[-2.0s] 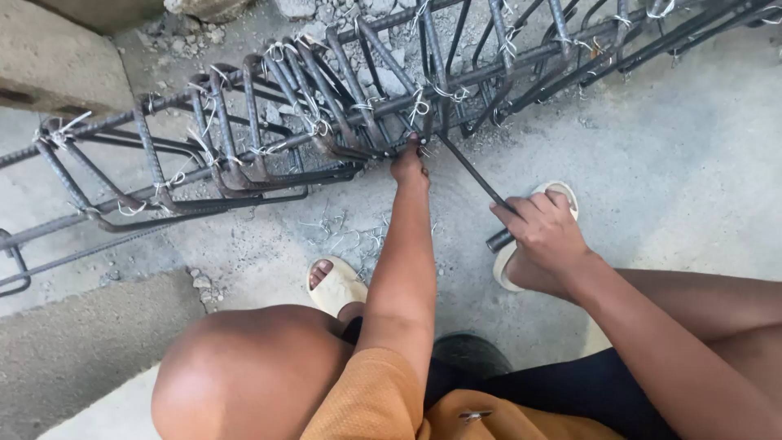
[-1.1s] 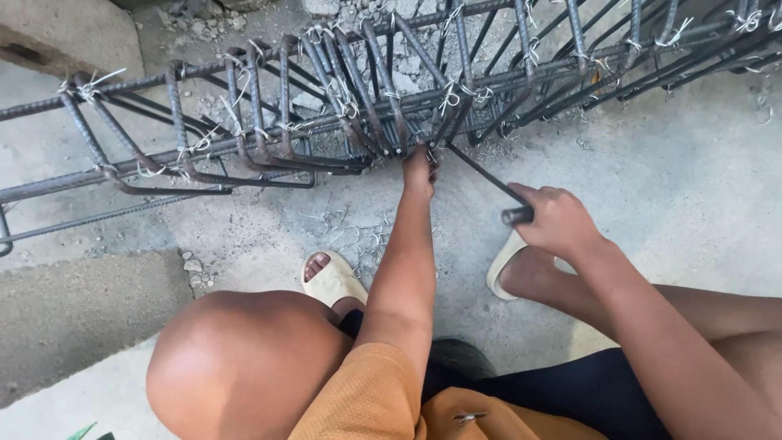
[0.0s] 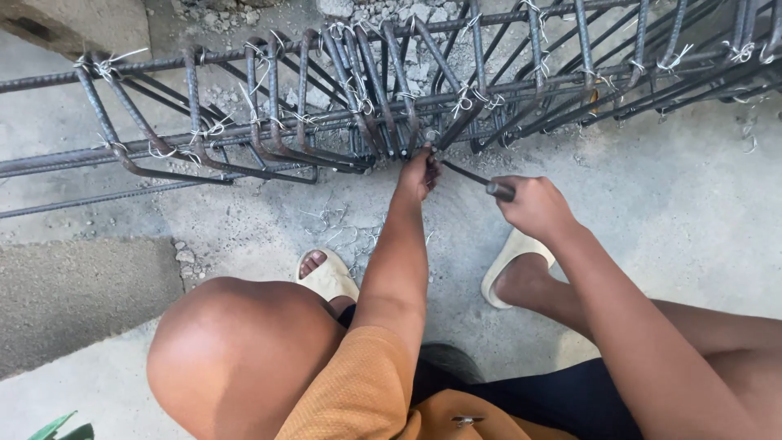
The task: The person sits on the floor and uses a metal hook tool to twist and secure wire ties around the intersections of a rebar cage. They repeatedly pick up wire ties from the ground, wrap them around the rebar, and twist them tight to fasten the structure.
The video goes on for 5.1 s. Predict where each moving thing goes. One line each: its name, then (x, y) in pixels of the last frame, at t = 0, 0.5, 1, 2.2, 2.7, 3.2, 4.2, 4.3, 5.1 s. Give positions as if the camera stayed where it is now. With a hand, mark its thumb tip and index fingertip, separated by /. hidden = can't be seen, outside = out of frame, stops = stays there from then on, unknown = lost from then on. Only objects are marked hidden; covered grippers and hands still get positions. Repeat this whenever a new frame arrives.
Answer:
metal hook tool with T-handle: (481, 181) (487, 189) (486, 185) (474, 179) (494, 192) (470, 183) (509, 171) (514, 153) (497, 140)
left hand: (427, 143)/(430, 160) (426, 148)/(426, 161) (431, 154)/(435, 164) (432, 159)/(437, 168) (435, 157)/(440, 167) (435, 149)/(438, 157) stops
right hand: (500, 199)/(493, 187) (507, 214)/(503, 200) (507, 209)/(497, 190) (490, 200)/(484, 184) (510, 212)/(511, 213) (484, 205)/(479, 194) (527, 196)/(519, 176) (530, 177)/(524, 157) (505, 143)/(499, 138)

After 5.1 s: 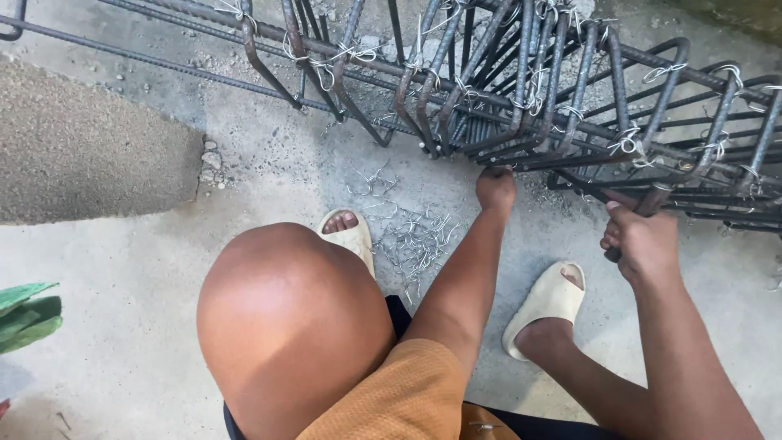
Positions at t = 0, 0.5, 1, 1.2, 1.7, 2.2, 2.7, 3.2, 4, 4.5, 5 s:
metal hook tool with T-handle: (607, 199) (610, 193) (608, 188) (592, 198) (611, 182) (628, 191) (634, 187) (614, 194) (632, 192) (622, 192) (622, 195)
right hand: (615, 206)/(609, 198) (613, 198)/(606, 194) (606, 198)/(604, 187) (595, 209)/(591, 198) (617, 197)/(617, 182) (633, 199)/(627, 179) (634, 203)/(627, 179) (616, 201)/(607, 193) (638, 200)/(632, 181) (636, 203)/(626, 184) (641, 209)/(636, 193)

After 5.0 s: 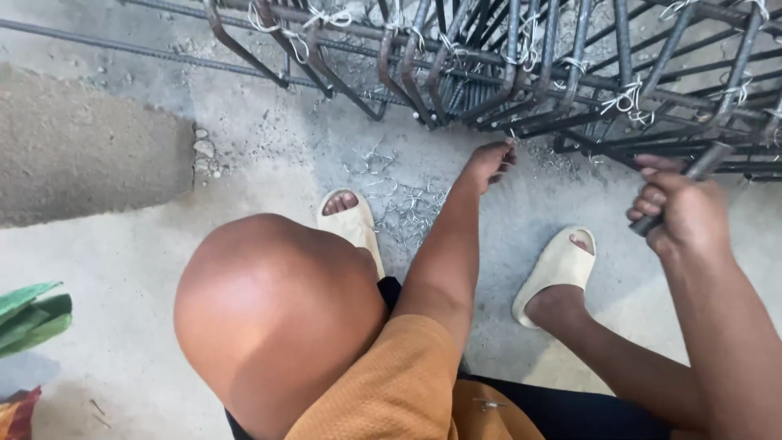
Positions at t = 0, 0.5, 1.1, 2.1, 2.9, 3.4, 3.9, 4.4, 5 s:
metal hook tool with T-handle: (629, 163) (601, 241) (656, 304) (641, 290) (551, 198) (546, 199) (553, 208) (566, 215) (584, 209)
thin silver wire tie: (511, 138) (512, 146) (504, 149) (513, 153) (508, 158) (510, 161) (512, 157) (513, 157) (506, 154)
left hand: (509, 140)/(514, 154) (513, 132)/(516, 153) (504, 135)/(514, 144) (509, 132)/(518, 154) (497, 156)/(506, 157) (502, 159)/(509, 160) (508, 150)/(514, 157) (515, 158)/(513, 162) (504, 152)/(507, 156)
right hand: (650, 176)/(645, 160) (633, 272)/(631, 246) (694, 362)/(695, 315) (678, 337)/(665, 293) (584, 241)/(568, 207) (578, 242)/(564, 208) (583, 258)/(565, 218) (606, 274)/(581, 226) (613, 281)/(605, 220)

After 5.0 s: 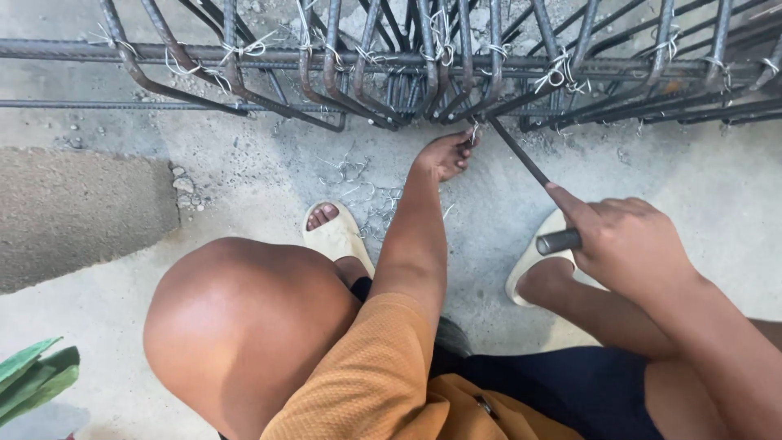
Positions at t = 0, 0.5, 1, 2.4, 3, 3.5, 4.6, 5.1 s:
metal hook tool with T-handle: (538, 176) (590, 199) (566, 191) (543, 169) (565, 181) (557, 171) (530, 162) (530, 167)
thin silver wire tie: (474, 132) (477, 134) (481, 128) (484, 133) (493, 127) (489, 124) (484, 125) (483, 128)
left hand: (471, 131)/(476, 134) (474, 135)/(476, 134) (480, 124)/(477, 125) (489, 153)/(493, 142) (480, 125)/(484, 126) (481, 126)/(485, 129) (473, 117)/(481, 126) (477, 125)/(476, 131)
right hand: (579, 242)/(559, 183) (638, 262)/(621, 206) (563, 275)/(590, 202) (592, 215)/(568, 177) (608, 234)/(589, 188) (598, 219)/(578, 177) (555, 201)/(548, 167) (550, 204)/(538, 175)

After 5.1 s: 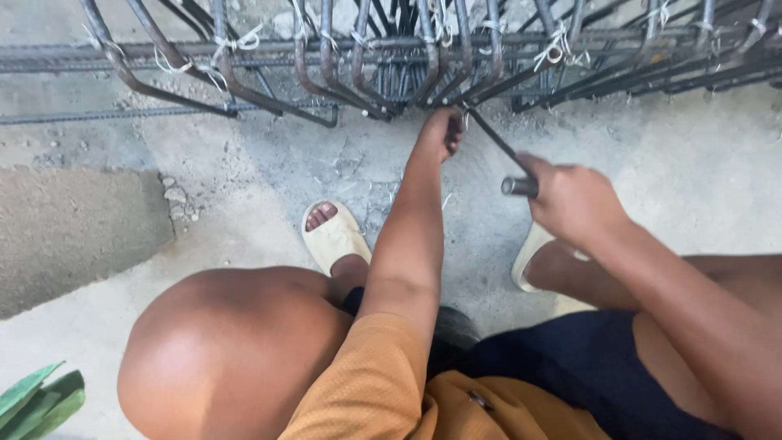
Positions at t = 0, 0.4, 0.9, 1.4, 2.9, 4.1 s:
metal hook tool with T-handle: (511, 154) (532, 156) (557, 162) (561, 160) (562, 168) (568, 168)
right hand: (533, 190)/(520, 161) (573, 189)/(550, 158) (600, 201)/(577, 164) (602, 201)/(582, 164) (593, 227)/(578, 174) (606, 232)/(583, 177)

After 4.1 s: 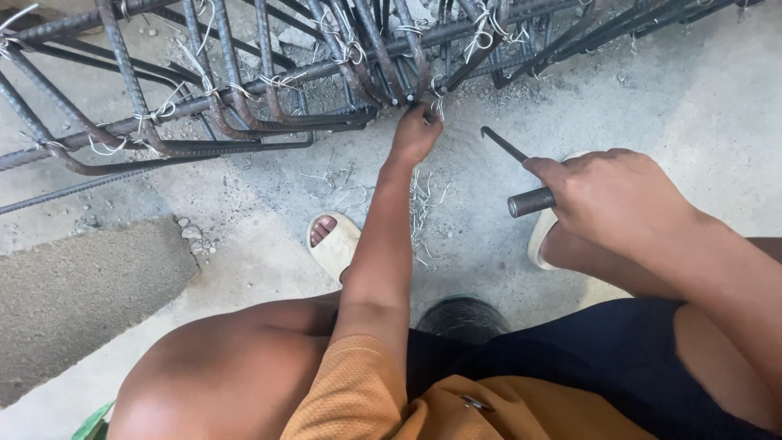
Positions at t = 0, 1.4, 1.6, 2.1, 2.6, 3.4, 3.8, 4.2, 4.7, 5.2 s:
metal hook tool with T-handle: (523, 159) (502, 142) (500, 141) (500, 130) (499, 128) (488, 144) (469, 123) (495, 144) (487, 157) (461, 170)
thin silver wire tie: (437, 105) (440, 101) (441, 100) (441, 103) (440, 103) (441, 103) (456, 90) (456, 90) (456, 90) (440, 111)
left hand: (437, 124)/(438, 119) (435, 119)/(441, 115) (437, 117)/(441, 115) (436, 119)/(442, 115) (436, 113)/(440, 112) (446, 113)/(445, 116) (444, 117)/(446, 107) (452, 107)/(462, 92) (437, 98)/(455, 94) (432, 112)/(442, 108)
right hand: (572, 222)/(542, 165) (545, 168)/(527, 140) (537, 163)/(528, 143) (552, 149)/(535, 124) (537, 141)/(538, 124) (533, 167)/(505, 142) (488, 154)/(498, 160) (536, 179)/(509, 156) (517, 180)/(495, 159) (508, 185)/(472, 161)

